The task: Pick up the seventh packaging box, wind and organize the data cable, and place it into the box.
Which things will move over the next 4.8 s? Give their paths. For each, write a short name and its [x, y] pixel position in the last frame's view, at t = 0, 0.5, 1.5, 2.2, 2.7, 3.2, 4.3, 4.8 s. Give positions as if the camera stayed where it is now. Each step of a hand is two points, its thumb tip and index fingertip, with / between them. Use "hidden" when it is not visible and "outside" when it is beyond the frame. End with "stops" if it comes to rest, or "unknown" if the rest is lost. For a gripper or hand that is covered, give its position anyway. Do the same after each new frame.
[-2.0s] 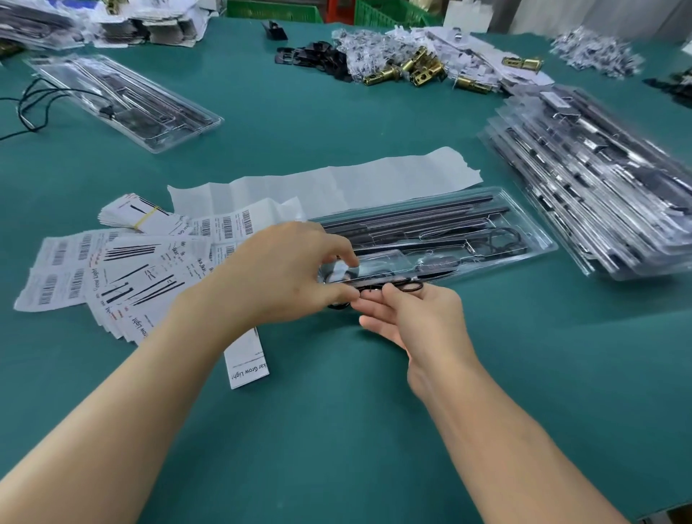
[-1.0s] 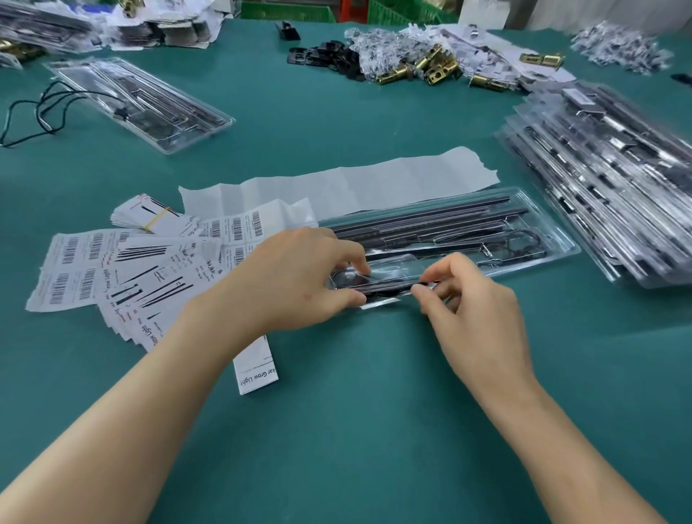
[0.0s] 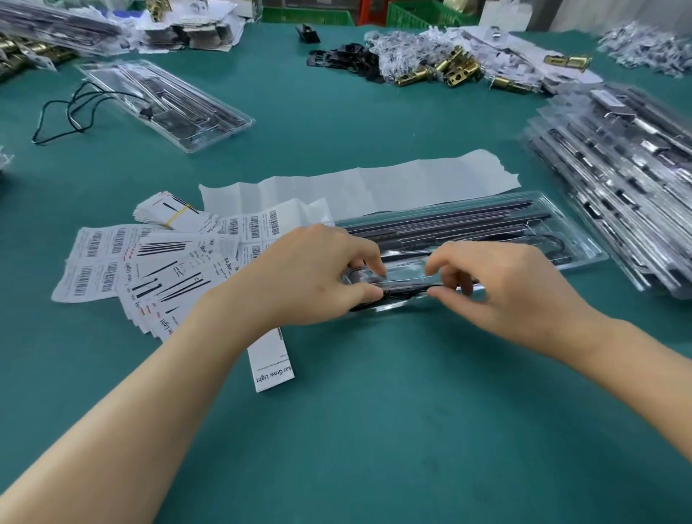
clear plastic blister box with black rods: [449, 238] [449, 234] [453, 250] [469, 250] [463, 248] [463, 244] [461, 251] [472, 248]
black data cable: [400, 292] [395, 292] [398, 292] [387, 296] [379, 292] [377, 290] [377, 289] [383, 291]
white printed grow light card: [269, 358] [269, 358] [269, 358] [269, 358] [269, 358] hidden [262, 333] [399, 269]
left hand: [382, 284]/[385, 270] [384, 291]/[387, 272] [388, 292]/[389, 277] [368, 299]/[386, 276] [370, 304]/[362, 280] [358, 314]/[361, 279] [276, 348]/[269, 312] [395, 256]/[379, 254]
right hand: [436, 286]/[437, 278] [425, 280]/[434, 288] [422, 297]/[423, 276] [425, 278]/[423, 276] [409, 314]/[395, 282] [393, 308]/[392, 289] [413, 288]/[414, 276] [404, 278]/[395, 284]

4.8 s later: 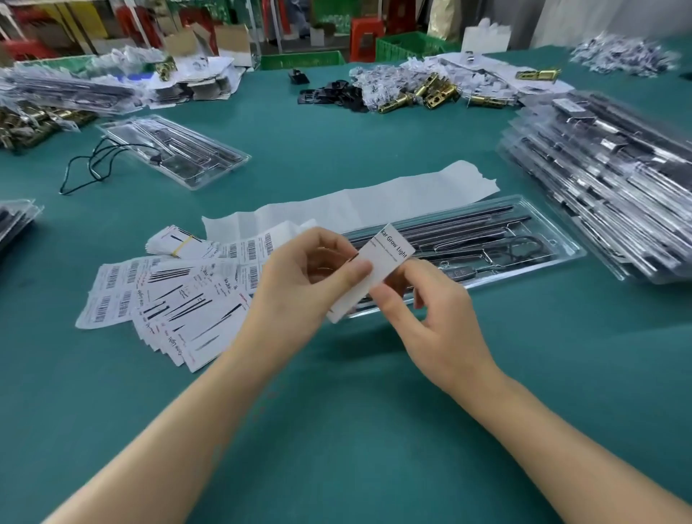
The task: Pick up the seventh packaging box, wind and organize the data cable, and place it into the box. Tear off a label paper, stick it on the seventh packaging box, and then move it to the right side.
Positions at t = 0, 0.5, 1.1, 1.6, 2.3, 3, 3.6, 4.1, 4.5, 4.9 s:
white printed grow light card: [370, 272] [421, 255] [424, 264] [421, 287] [396, 299] [375, 297] [370, 295] [380, 286] stops
left hand: [367, 262]/[354, 261] [357, 311]/[352, 287] [343, 297]/[350, 294] [346, 291]/[346, 293] [343, 285]/[339, 292] [341, 285]/[339, 288] [337, 280]/[333, 286] [340, 282]/[337, 289] [339, 284]/[337, 289] [339, 289]/[339, 293]
right hand: [377, 280]/[373, 287] [425, 254]/[423, 269] [417, 268]/[407, 259] [418, 289]/[413, 288] [390, 300]/[386, 298] [393, 308]/[380, 318] [381, 307]/[367, 313] [403, 289]/[417, 306] [411, 288]/[429, 283] [421, 290]/[438, 264]

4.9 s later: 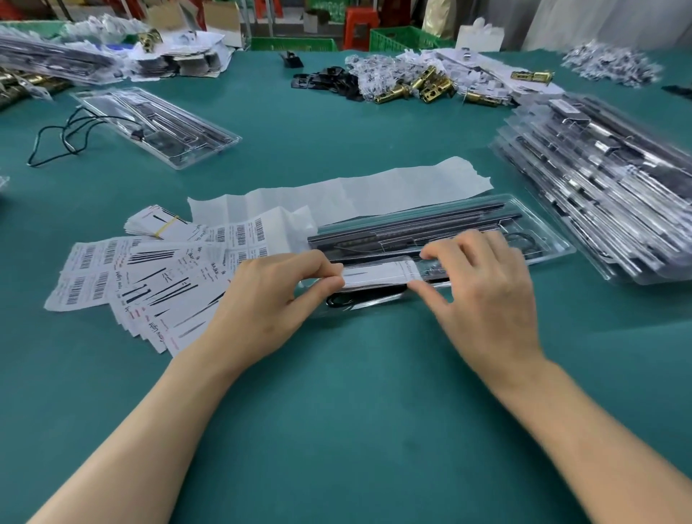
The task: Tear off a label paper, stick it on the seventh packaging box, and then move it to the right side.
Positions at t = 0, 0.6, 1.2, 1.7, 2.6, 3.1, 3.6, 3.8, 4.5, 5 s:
clear plastic blister box with black rods: [427, 243] [427, 244] [431, 244] [442, 244] [442, 243] [440, 243] [438, 242] [435, 241] [435, 242] [443, 244]
white printed grow light card: [378, 274] [368, 277] [366, 280] [368, 277] [368, 278] [370, 277] [373, 282] [372, 281] [361, 286] [363, 281]
left hand: [335, 277]/[334, 282] [342, 306]/[333, 295] [340, 298]/[317, 266] [327, 296]/[287, 271] [344, 350]/[340, 319] [343, 342]/[348, 316] [342, 319]/[346, 283] [341, 320]/[355, 297] [330, 285]/[326, 279] [318, 288]/[295, 284]
right hand: [417, 282]/[435, 257] [410, 270]/[411, 280] [408, 276]/[403, 275] [407, 278]/[403, 278] [407, 278]/[404, 279] [403, 287]/[394, 279] [398, 293]/[394, 290] [399, 293]/[394, 289] [387, 317]/[365, 278] [389, 315]/[370, 272]

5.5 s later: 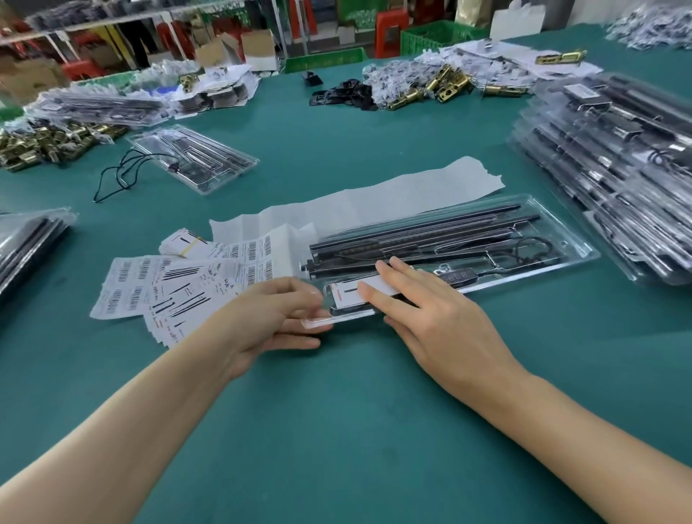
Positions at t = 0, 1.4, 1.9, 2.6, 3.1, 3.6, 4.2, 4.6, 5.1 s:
clear plastic blister box with black rods: [440, 253] [441, 256] [413, 119] [430, 299] [419, 304] stops
white printed grow light card: [357, 292] [360, 296] [419, 291] [501, 284] [492, 290] [482, 298] stops
sheet of barcode labels: [237, 253] [237, 253] [237, 253] [213, 252] [223, 251] [213, 258] [225, 250] [222, 250] [215, 250]
left hand: [324, 299]/[319, 301] [330, 305]/[325, 308] [245, 223]/[265, 245] [286, 281]/[284, 251] [275, 264]/[278, 257] [270, 266]/[266, 254] [257, 268]/[258, 266] [268, 265]/[266, 267] [266, 266]/[267, 273]
right hand: [394, 311]/[370, 283] [394, 299]/[380, 276] [398, 115]/[411, 90] [511, 268]/[499, 271] [427, 282]/[435, 318] [263, 249]/[275, 261] [275, 269]/[301, 282] [275, 262]/[295, 282] [267, 255]/[255, 277]

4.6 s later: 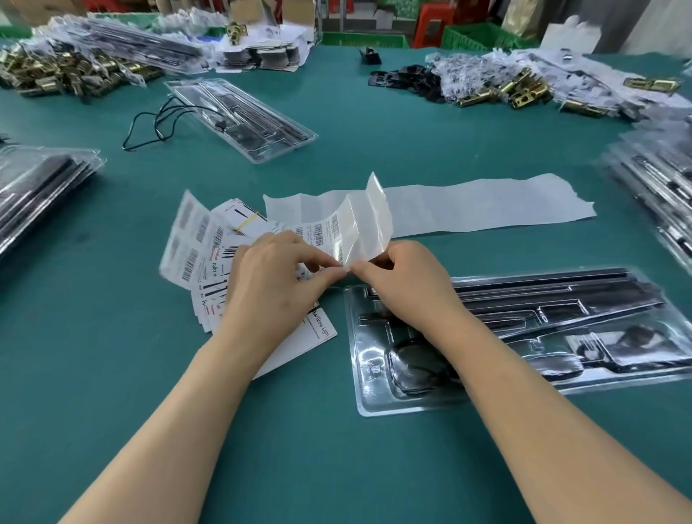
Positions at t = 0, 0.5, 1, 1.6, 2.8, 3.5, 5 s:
sheet of barcode labels: [297, 236] [293, 236] [299, 233] [296, 244] [311, 244] stops
small barcode sticker: hidden hidden [325, 272] [253, 225] [492, 343] [640, 337] [619, 338]
left hand: [346, 261]/[339, 263] [342, 262]/[342, 270] [339, 269]/[340, 275] [263, 215]/[271, 220] [495, 322]/[476, 326] [629, 328]/[615, 343] [567, 398]/[535, 262]
right hand: [349, 259]/[369, 286] [344, 250]/[336, 275] [343, 260]/[351, 289] [365, 248]/[381, 258] [524, 323]/[522, 337] [665, 325]/[677, 345] [639, 323]/[678, 303]

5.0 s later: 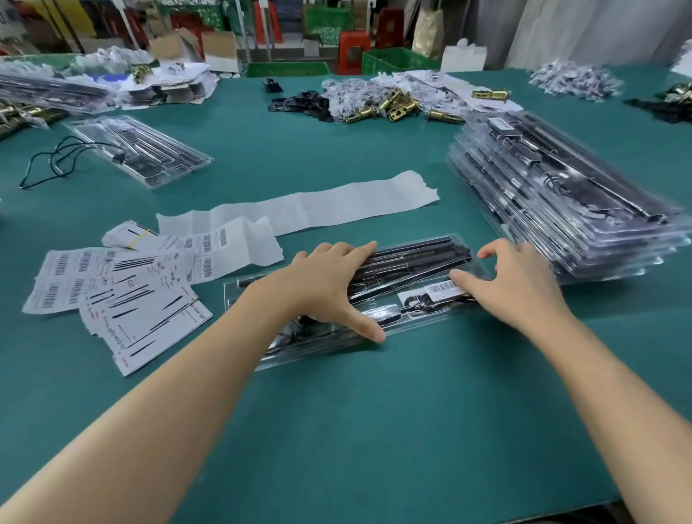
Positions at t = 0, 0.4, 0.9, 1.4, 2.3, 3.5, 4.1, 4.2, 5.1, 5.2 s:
clear plastic blister box with black rods: [362, 299] [347, 309] [360, 260] [360, 255] [377, 277] [335, 325] stops
black data cable: [432, 303] [423, 296] [381, 166] [333, 160] [367, 177] [456, 278] stops
small barcode sticker: [443, 290] [439, 285] [396, 152] [348, 151] [392, 176] [450, 284] [441, 292] stops
left hand: [386, 335]/[373, 240] [383, 308]/[365, 210] [355, 216]/[346, 219] [346, 231]/[333, 224] [364, 287]/[358, 262] [451, 284]/[449, 274] [443, 272]/[440, 273] [443, 272]/[440, 272] [443, 266]/[443, 268] [442, 263]/[444, 266]
right hand: [448, 274]/[479, 256] [449, 266]/[480, 255] [455, 264]/[430, 287] [431, 323]/[423, 300] [439, 284]/[407, 295] [459, 275]/[442, 283] [449, 284]/[441, 288] stops

